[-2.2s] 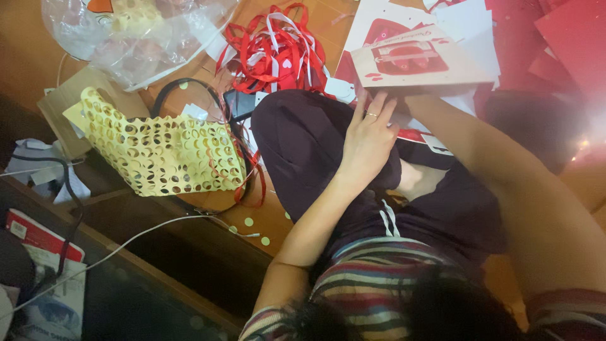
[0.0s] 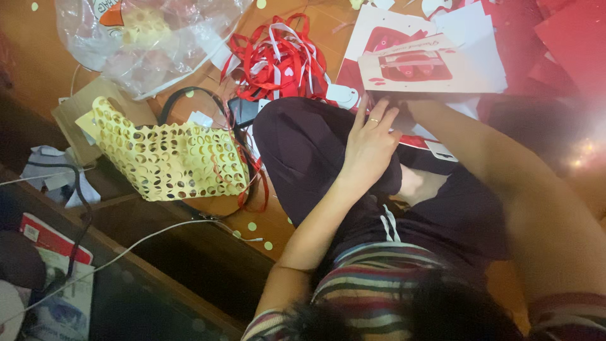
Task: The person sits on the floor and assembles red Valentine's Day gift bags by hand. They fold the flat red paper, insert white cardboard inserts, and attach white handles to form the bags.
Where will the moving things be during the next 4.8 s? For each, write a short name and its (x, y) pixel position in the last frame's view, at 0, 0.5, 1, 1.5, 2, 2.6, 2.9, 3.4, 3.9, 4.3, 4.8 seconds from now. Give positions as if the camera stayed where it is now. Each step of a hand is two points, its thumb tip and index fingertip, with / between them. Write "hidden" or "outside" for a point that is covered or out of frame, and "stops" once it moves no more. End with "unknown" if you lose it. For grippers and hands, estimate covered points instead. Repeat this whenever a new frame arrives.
white Packed with Love gift bag: (419, 68) (420, 68) (421, 70) (412, 43) (431, 56) (427, 39) (431, 36) (421, 44) (421, 43) (420, 39) (420, 17)
left hand: (393, 138)/(391, 135) (392, 138)/(391, 134) (390, 133)/(393, 127) (373, 95)/(388, 74) (387, 68)/(386, 25) (398, 50)/(382, 17) (403, 54)/(382, 21) (371, 37)/(381, 28) (374, 58)/(373, 57) (370, 52)/(374, 48) (372, 49)/(373, 37)

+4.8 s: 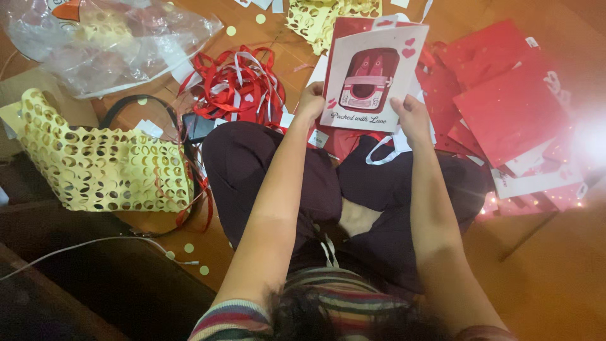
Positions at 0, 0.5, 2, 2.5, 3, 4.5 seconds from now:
white Packed with Love gift bag: (371, 76) (384, 70) (359, 86) (547, 107) (534, 116) (534, 116)
white Packed with Love gift bag: (336, 134) (336, 134) (336, 134) (336, 134) (340, 102) (344, 101)
left hand: (329, 94)/(331, 84) (342, 103)/(348, 90) (351, 115)/(316, 84) (370, 151)/(369, 117) (375, 148)/(362, 117) (376, 125)/(345, 93)
right hand: (395, 100)/(392, 101) (416, 90)/(405, 94) (382, 113)/(389, 94) (518, 117)/(539, 105) (366, 100)/(381, 77) (381, 101)/(378, 100)

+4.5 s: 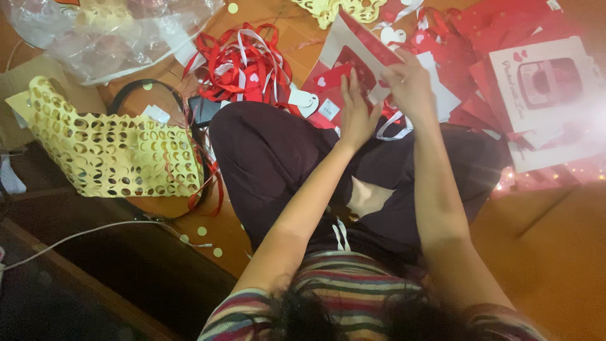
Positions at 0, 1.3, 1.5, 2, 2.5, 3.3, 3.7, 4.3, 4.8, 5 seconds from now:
white Packed with Love gift bag: (350, 76) (379, 121) (385, 133) (355, 104) (368, 107) (392, 84) (385, 91) (378, 103) (369, 105) (369, 112)
white cardboard insert: (436, 85) (436, 85) (436, 85) (436, 85) (436, 85) (436, 85) (436, 85) (431, 87) (468, 80) (411, 146)
left hand: (382, 103)/(351, 70) (372, 128)/(375, 118) (392, 146)/(397, 135) (371, 135)/(383, 117) (355, 109)/(369, 94) (361, 95)/(372, 76) (375, 108)/(385, 90) (374, 125)/(387, 76) (364, 112)/(381, 76) (360, 116)/(369, 86)
right hand: (388, 77)/(385, 76) (384, 147)/(383, 140) (372, 132)/(377, 128) (340, 116)/(342, 108) (460, 62)/(453, 63) (411, 91)/(436, 66) (405, 104)/(424, 85) (422, 89)/(440, 87) (462, 67)/(474, 55) (410, 76)/(408, 72)

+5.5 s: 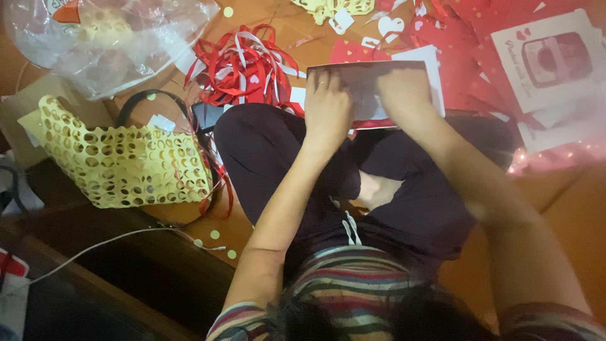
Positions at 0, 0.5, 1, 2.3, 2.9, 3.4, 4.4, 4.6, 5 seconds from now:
white Packed with Love gift bag: (367, 95) (390, 85) (400, 85) (436, 19) (419, 35) (391, 52) (389, 81) (392, 81) (380, 61)
left hand: (348, 104)/(342, 91) (359, 101)/(360, 82) (373, 91)/(374, 71) (363, 65)/(363, 40) (357, 62)/(347, 52) (341, 75)/(338, 60) (350, 87)/(344, 67) (353, 91)/(345, 74) (340, 88)/(327, 88)
right hand: (390, 89)/(391, 90) (343, 89)/(341, 81) (338, 91)/(347, 80) (394, 105)/(396, 70) (414, 64)/(452, 25) (395, 81)/(407, 58) (399, 86)/(396, 76) (403, 87)/(402, 72) (397, 87)/(399, 85)

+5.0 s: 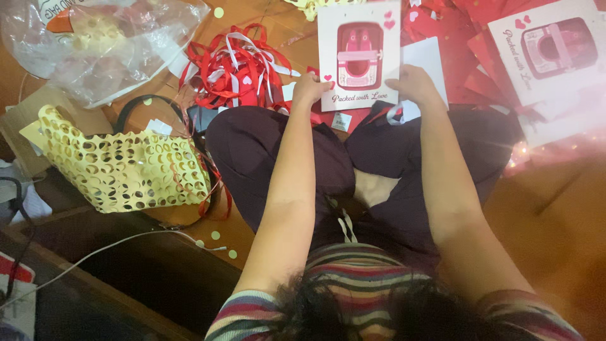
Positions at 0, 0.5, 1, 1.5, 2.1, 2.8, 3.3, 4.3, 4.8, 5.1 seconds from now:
white Packed with Love gift bag: (360, 57) (374, 42) (557, 53) (569, 54) stops
red gift bag with gold hearts: (350, 116) (350, 116) (350, 116) (350, 116) (313, 80) hidden hidden (355, 68) hidden hidden
left hand: (332, 84)/(320, 84) (341, 79)/(316, 51) (380, 110)/(383, 80) (377, 113)/(375, 90) (380, 112)/(374, 80) (363, 92)/(341, 75) (363, 95)/(346, 68) (381, 121)/(396, 102) (336, 86)/(352, 60) (331, 79)/(351, 50)
right hand: (389, 80)/(392, 78) (416, 62)/(433, 36) (519, 79)/(543, 74) (350, 73)/(360, 37) (359, 48)/(362, 44) (349, 82)/(357, 77) (347, 87)/(357, 79) (355, 121)/(349, 117) (374, 110)/(371, 101) (433, 56)/(446, 47)

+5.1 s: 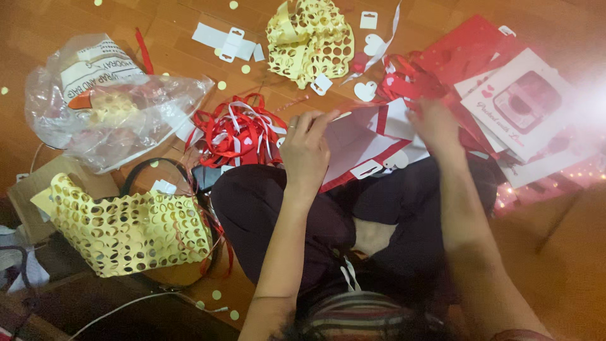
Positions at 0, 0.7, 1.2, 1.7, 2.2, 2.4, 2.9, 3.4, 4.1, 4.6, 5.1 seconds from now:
red gift bag with gold hearts: (358, 144) (346, 136) (345, 126) (344, 122) (340, 123) (341, 122) (334, 121) (348, 133) (350, 135) (354, 139) (347, 145)
white cardboard insert: (401, 123) (401, 123) (401, 123) (401, 123) (387, 118) (408, 91) (345, 135) (347, 129) hidden hidden hidden
left hand: (319, 136)/(334, 112) (321, 124)/(326, 113) (320, 126)/(319, 105) (327, 129)/(329, 111) (339, 138)/(331, 107) (347, 146)/(328, 102) (337, 151)/(325, 123) (309, 152)/(303, 119) (338, 177)/(340, 139) (333, 178)/(329, 136) (337, 159)/(337, 130)
right hand: (404, 112)/(414, 104) (389, 142)/(415, 118) (389, 141)/(418, 118) (387, 139)/(415, 117) (397, 120)/(411, 105) (426, 90)/(434, 91) (383, 103)/(378, 94) (338, 144)/(339, 142) (322, 150)/(320, 141) (314, 149)/(311, 134) (310, 161)/(309, 135)

